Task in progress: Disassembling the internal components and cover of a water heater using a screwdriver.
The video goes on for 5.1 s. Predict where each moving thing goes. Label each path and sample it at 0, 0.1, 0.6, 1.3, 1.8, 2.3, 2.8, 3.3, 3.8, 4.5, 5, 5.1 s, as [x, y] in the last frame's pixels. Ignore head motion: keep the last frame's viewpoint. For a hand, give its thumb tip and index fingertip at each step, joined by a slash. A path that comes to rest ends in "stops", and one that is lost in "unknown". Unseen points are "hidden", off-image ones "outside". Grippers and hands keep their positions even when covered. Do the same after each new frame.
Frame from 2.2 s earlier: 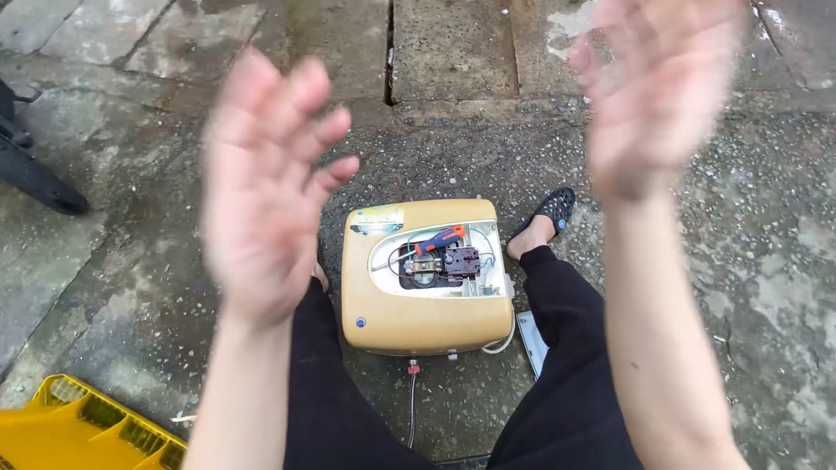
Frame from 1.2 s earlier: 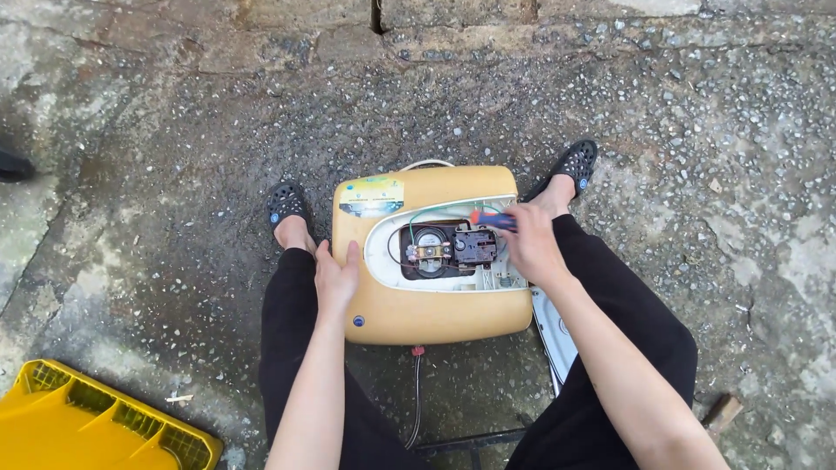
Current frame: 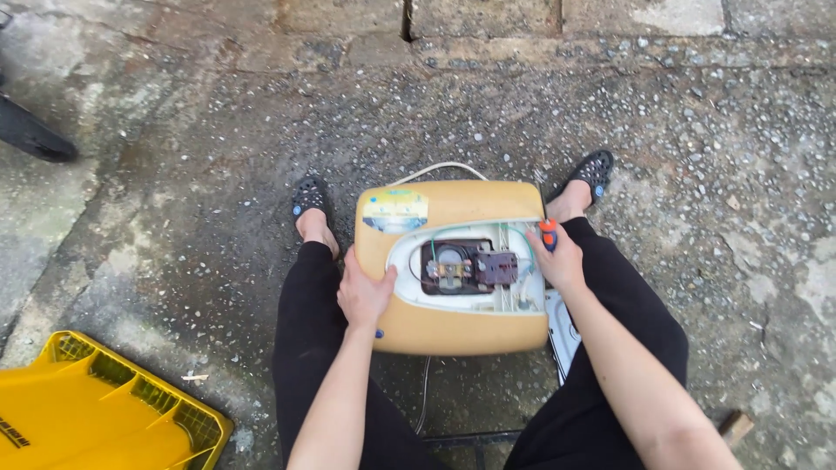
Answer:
orange and blue screwdriver: [549, 235] [545, 238] [467, 243] [365, 261] [297, 312] [332, 335] [359, 271] [407, 268] stops
left hand: [394, 268]/[357, 247] [392, 264]/[356, 244] [421, 275]/[409, 241] [368, 278]/[355, 263] [310, 326]/[280, 308] [339, 303]/[338, 312] [372, 272]/[338, 257] [421, 280]/[401, 255] stops
right hand: [527, 230]/[543, 238] [533, 238]/[545, 238] [461, 276]/[460, 247] [485, 288]/[483, 238] [572, 346]/[600, 309] [531, 300]/[568, 274] [495, 303]/[542, 275] [496, 301]/[539, 284] [495, 301]/[545, 277] [495, 300]/[539, 282] stops

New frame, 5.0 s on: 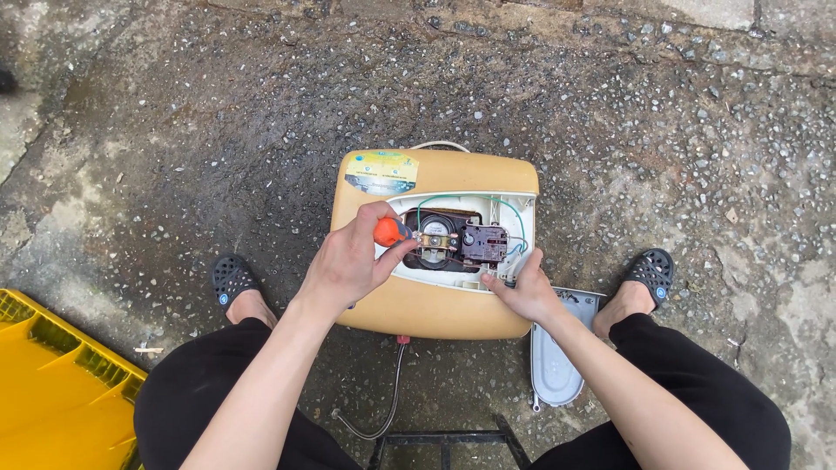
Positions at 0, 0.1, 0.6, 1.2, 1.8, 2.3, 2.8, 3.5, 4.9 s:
orange and blue screwdriver: [392, 231] [392, 230] [398, 236] [422, 243] [425, 237] [417, 227] [418, 240] [420, 236] [411, 227]
left hand: [407, 244]/[390, 217] [407, 245]/[392, 217] [411, 248]/[402, 217] [421, 248]/[444, 232] [439, 241]/[436, 218] [420, 244]/[445, 226] [431, 244]/[426, 220] [431, 248]/[434, 220] [422, 239]/[417, 211]
right hand: [478, 275]/[522, 262] [478, 275]/[522, 262] [479, 276]/[526, 258] [479, 276]/[530, 254] [480, 275]/[528, 256] [478, 275]/[525, 257] [478, 275]/[527, 256] [477, 275]/[526, 258] [390, 238]/[409, 209]

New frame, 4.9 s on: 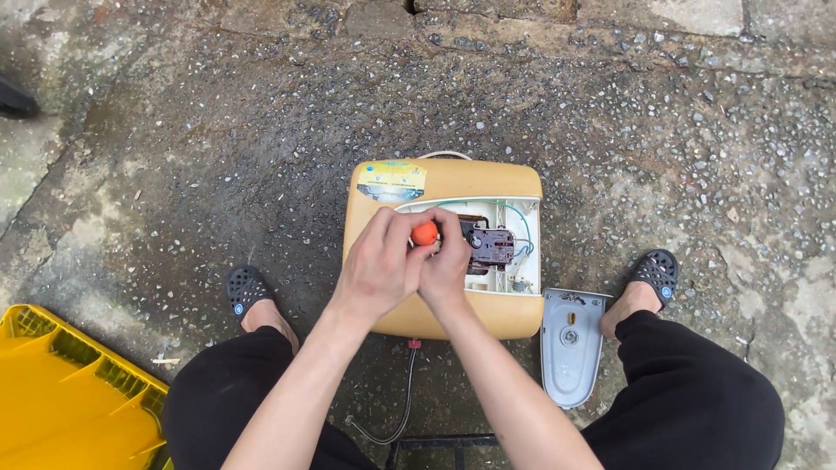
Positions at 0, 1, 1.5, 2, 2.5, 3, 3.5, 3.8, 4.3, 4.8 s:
orange and blue screwdriver: [425, 234] [434, 247] [421, 228] [407, 233] [416, 229] [414, 231] [437, 234] [443, 215] [436, 217] [433, 233]
left hand: [435, 244]/[431, 217] [455, 254]/[445, 231] [424, 233]/[434, 213] [437, 230]/[399, 238] [444, 240]/[416, 221] [431, 235]/[419, 217] [457, 246]/[437, 217] [445, 235]/[468, 211] [444, 237]/[460, 221] [457, 243]/[451, 209]
right hand: [403, 245]/[421, 217] [387, 249]/[429, 229] [407, 260]/[404, 241] [379, 249]/[392, 236] [397, 246]/[419, 216] [405, 254]/[400, 218] [426, 261]/[427, 202] [438, 244]/[447, 202] [442, 251]/[443, 189] [433, 249]/[442, 190]

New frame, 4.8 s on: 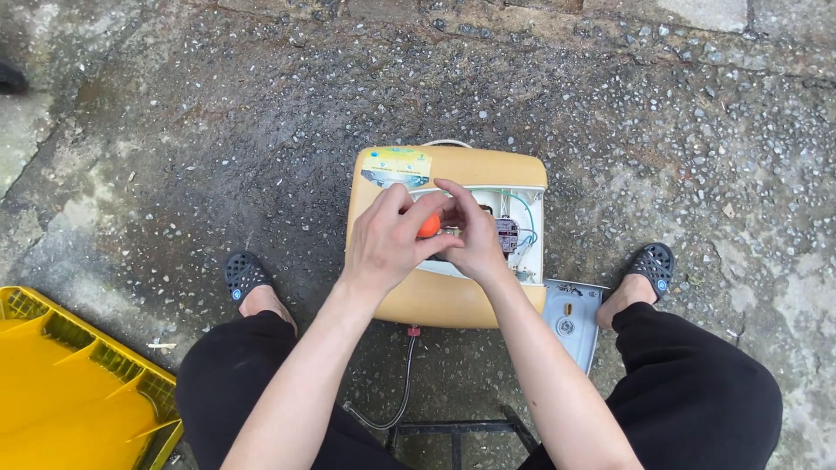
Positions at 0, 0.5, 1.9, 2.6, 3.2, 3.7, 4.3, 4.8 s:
orange and blue screwdriver: [428, 225] [431, 229] [421, 216] [431, 215] [388, 202] [360, 208] [314, 237] [346, 294]
small metal screw: hidden hidden hidden hidden hidden [488, 283] [490, 307] [476, 283]
left hand: [453, 234]/[448, 200] [460, 241]/[447, 194] [444, 225]/[422, 194] [448, 232]/[426, 191] [401, 198]/[369, 162] [318, 175]/[309, 152] [252, 216]/[237, 178] [342, 322]/[272, 271]
right hand: [428, 241]/[438, 181] [423, 241]/[436, 189] [426, 240]/[433, 192] [433, 232]/[423, 206] [431, 262]/[426, 226] [486, 311]/[469, 247] [495, 326]/[468, 260] [481, 301]/[457, 241]

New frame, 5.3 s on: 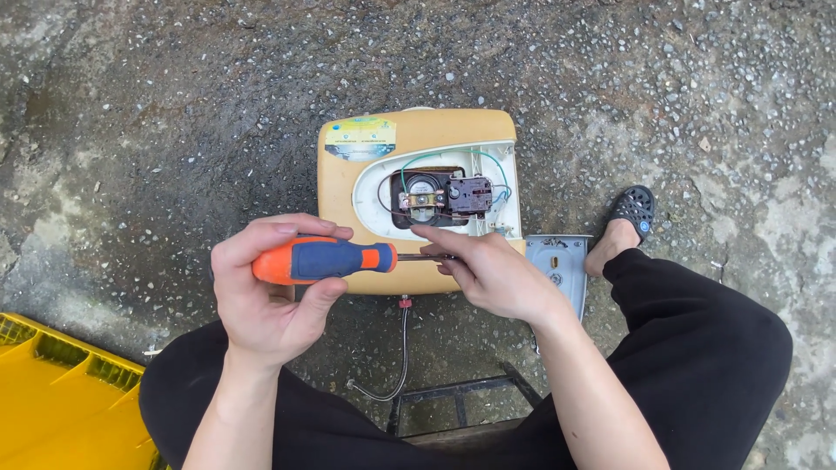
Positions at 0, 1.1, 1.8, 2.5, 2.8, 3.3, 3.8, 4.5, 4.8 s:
orange and blue screwdriver: [342, 260] [304, 208] [400, 191] [420, 187] [420, 184] [436, 180] [440, 189] [451, 184] [437, 194]
dark purple thermostat block: [469, 195] [469, 195] [457, 197] [451, 197] [450, 195] [469, 191] stops
left hand: [346, 284]/[281, 233] [284, 206]/[245, 178] [410, 199]/[395, 169] [434, 198]/[428, 167] [432, 195]/[433, 161] [442, 194]/[452, 164] [448, 195]/[452, 163] [458, 198]/[463, 160] [431, 200]/[459, 172]
right hand: [463, 268]/[421, 229] [529, 274]/[541, 256] [441, 226]/[448, 182] [442, 231]/[449, 185] [441, 236]/[449, 186] [425, 211]/[424, 157] [428, 206]/[445, 166] [414, 184]/[441, 172] [403, 191]/[418, 184]

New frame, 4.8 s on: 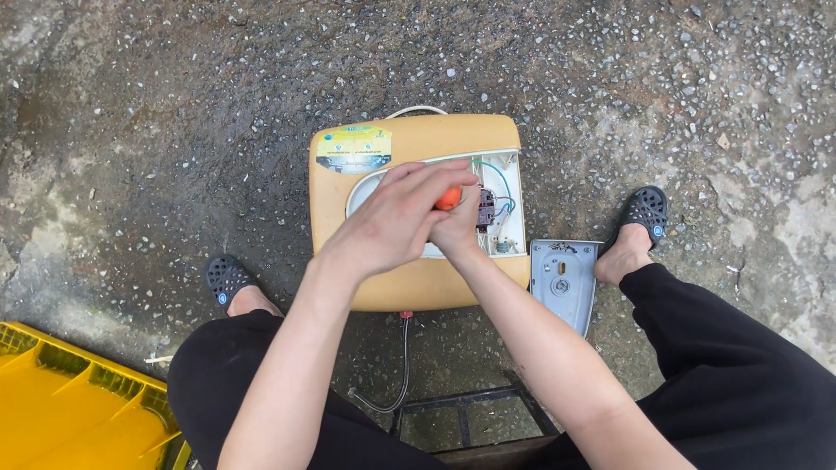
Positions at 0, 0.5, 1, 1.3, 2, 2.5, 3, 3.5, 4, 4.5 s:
left hand: [441, 208]/[471, 180] [462, 205]/[454, 166] [466, 214]/[461, 182] [448, 205]/[458, 174] [452, 210]/[459, 170] [447, 195]/[457, 170] [455, 201]/[475, 174] [480, 213]/[440, 187] [471, 218]/[439, 185] [469, 211]/[430, 189]
right hand: [411, 192]/[427, 186] [416, 203]/[429, 191] [408, 184]/[438, 174] [410, 185]/[427, 188] [445, 164]/[482, 143] [407, 180]/[429, 177] [417, 200]/[434, 168] [403, 207]/[416, 170] [425, 213]/[444, 179] [428, 221]/[440, 172]

